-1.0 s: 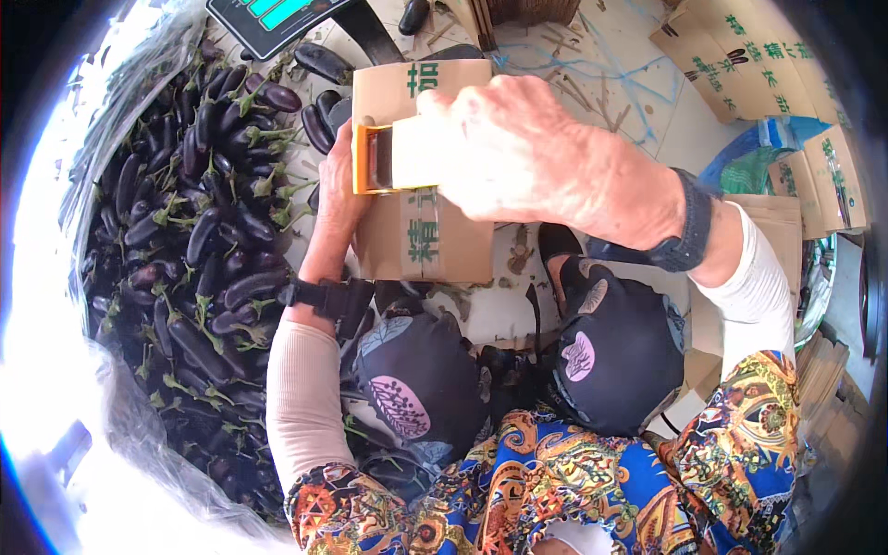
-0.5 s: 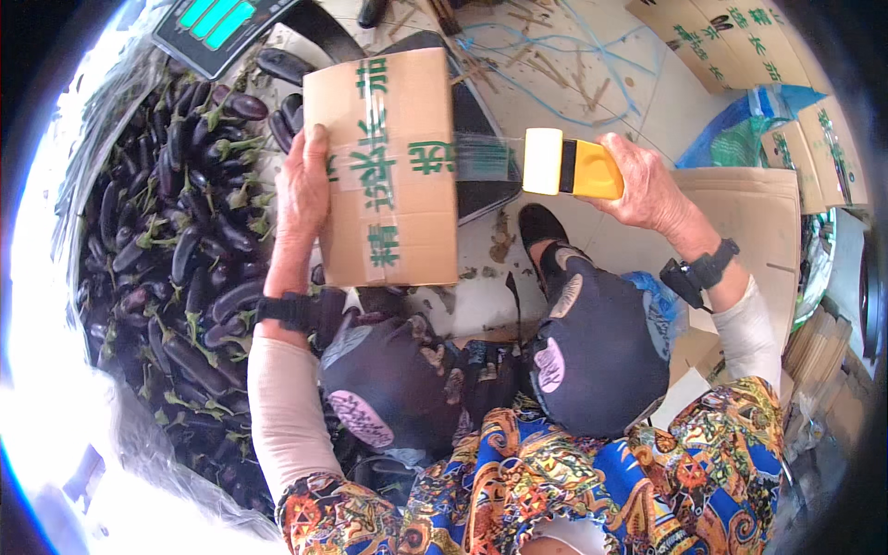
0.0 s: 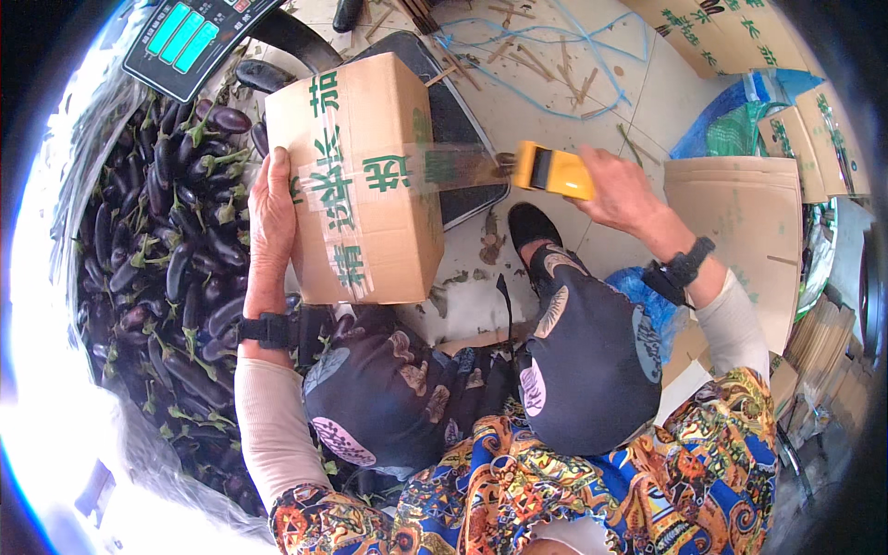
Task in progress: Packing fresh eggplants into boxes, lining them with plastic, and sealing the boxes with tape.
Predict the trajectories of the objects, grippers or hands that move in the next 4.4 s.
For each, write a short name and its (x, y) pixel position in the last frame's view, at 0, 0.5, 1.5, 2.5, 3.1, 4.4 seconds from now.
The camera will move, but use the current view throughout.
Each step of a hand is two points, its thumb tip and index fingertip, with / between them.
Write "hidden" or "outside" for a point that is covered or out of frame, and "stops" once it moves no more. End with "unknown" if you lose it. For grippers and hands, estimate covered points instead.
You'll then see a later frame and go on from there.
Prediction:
cardboard box with green print: (357, 180) (345, 178) (450, 225) (378, 193) (359, 233) (413, 173)
yellow tape dispenser with tape roll: (555, 171) (499, 153) (508, 147) (532, 141) (401, 148) (394, 164)
left hand: (280, 143)/(299, 145) (261, 156)/(276, 152) (367, 232)/(404, 241) (280, 162)/(267, 144) (290, 164)/(317, 167) (348, 173)/(347, 184)
right hand: (574, 187)/(583, 158) (501, 162)/(513, 131) (515, 119)/(498, 121) (554, 177)/(544, 104) (441, 197)/(422, 106) (432, 192)/(389, 128)

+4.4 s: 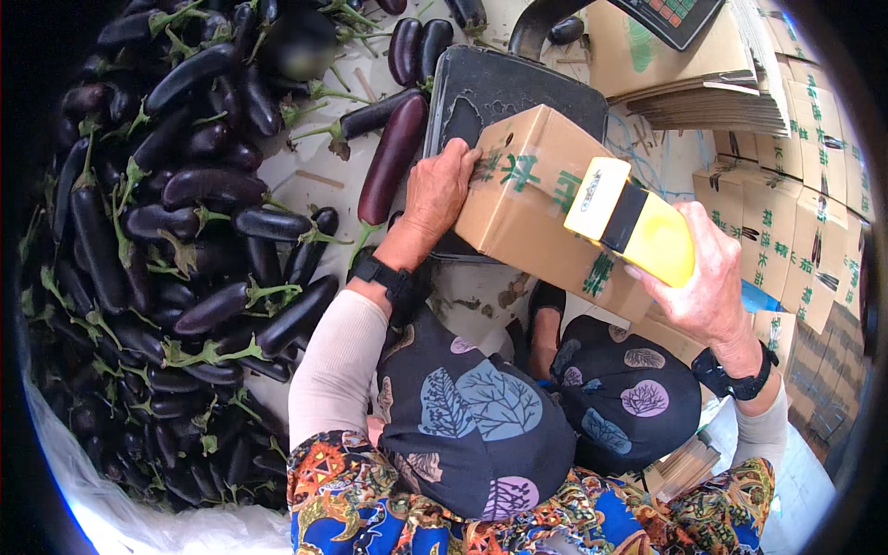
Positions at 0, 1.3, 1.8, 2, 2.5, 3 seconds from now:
cardboard box with green print: (548, 205) (572, 218) (578, 225) (582, 214) (575, 215) (531, 198)
yellow tape dispenser with tape roll: (631, 222) (643, 232) (628, 224) (672, 271) (659, 285) (583, 266)
left hand: (476, 149)/(459, 155) (527, 33)/(524, 31) (576, 127)/(560, 72) (549, 112)/(530, 64) (539, 98)/(528, 70) (499, 61)/(481, 26)
right hand: (639, 262)/(668, 212) (644, 268)/(678, 221) (643, 265)/(677, 221) (677, 298)/(704, 265) (661, 302)/(685, 283) (581, 277)/(606, 258)

